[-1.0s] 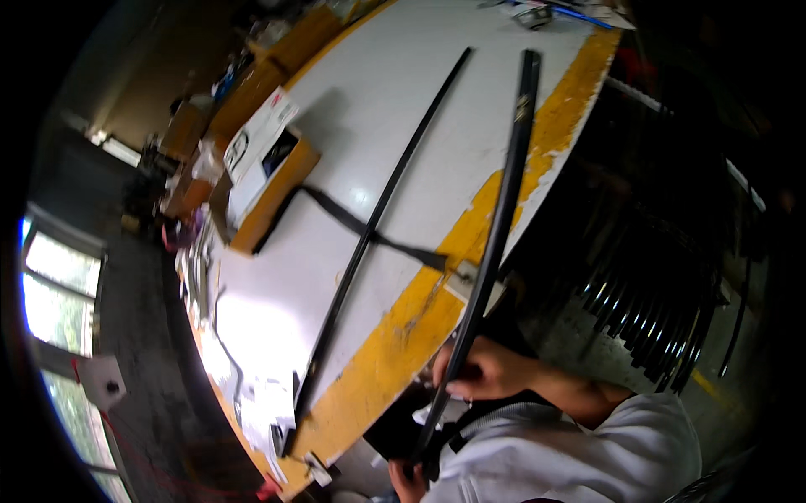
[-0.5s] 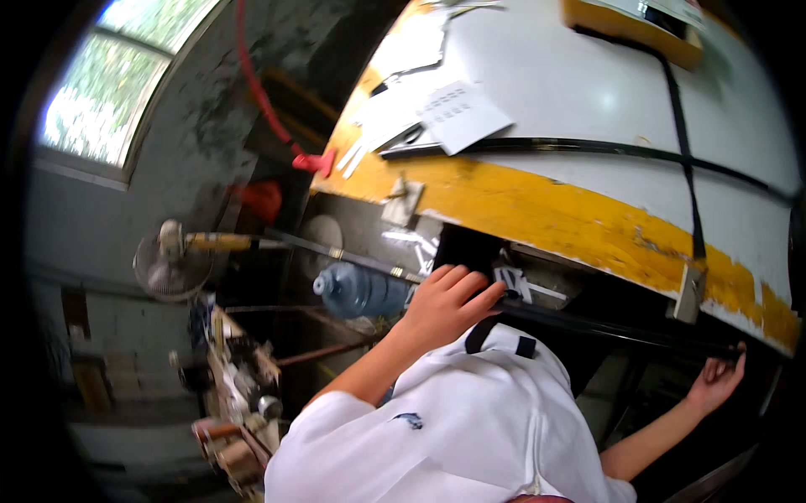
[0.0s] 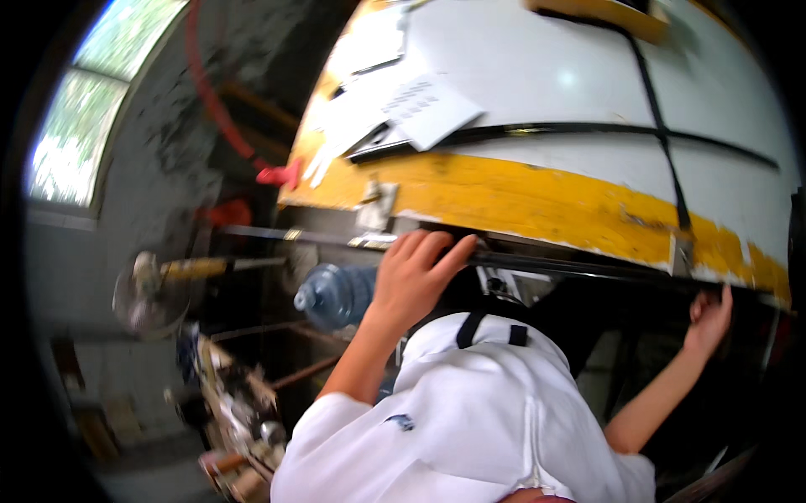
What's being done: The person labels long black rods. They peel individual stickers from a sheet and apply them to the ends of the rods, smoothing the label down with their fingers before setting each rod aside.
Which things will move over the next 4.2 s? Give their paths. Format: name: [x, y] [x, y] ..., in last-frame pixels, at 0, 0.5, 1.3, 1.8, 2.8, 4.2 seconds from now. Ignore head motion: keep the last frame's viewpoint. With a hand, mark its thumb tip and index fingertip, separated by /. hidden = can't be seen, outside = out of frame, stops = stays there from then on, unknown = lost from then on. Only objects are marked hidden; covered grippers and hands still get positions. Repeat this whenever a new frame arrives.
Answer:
long black rod with gold lettering: [497, 259] [596, 316] [677, 298] [664, 281] [635, 326] hidden
left hand: [461, 266]/[478, 238] [475, 319]/[484, 296] [596, 351]/[614, 292] [569, 343]/[578, 315] [536, 356]/[538, 337] [545, 412]/[573, 382]
right hand: [728, 289]/[717, 284] [724, 302]/[718, 301] [639, 302]/[653, 315] [641, 287]/[644, 298] [763, 282]/[752, 265] unknown

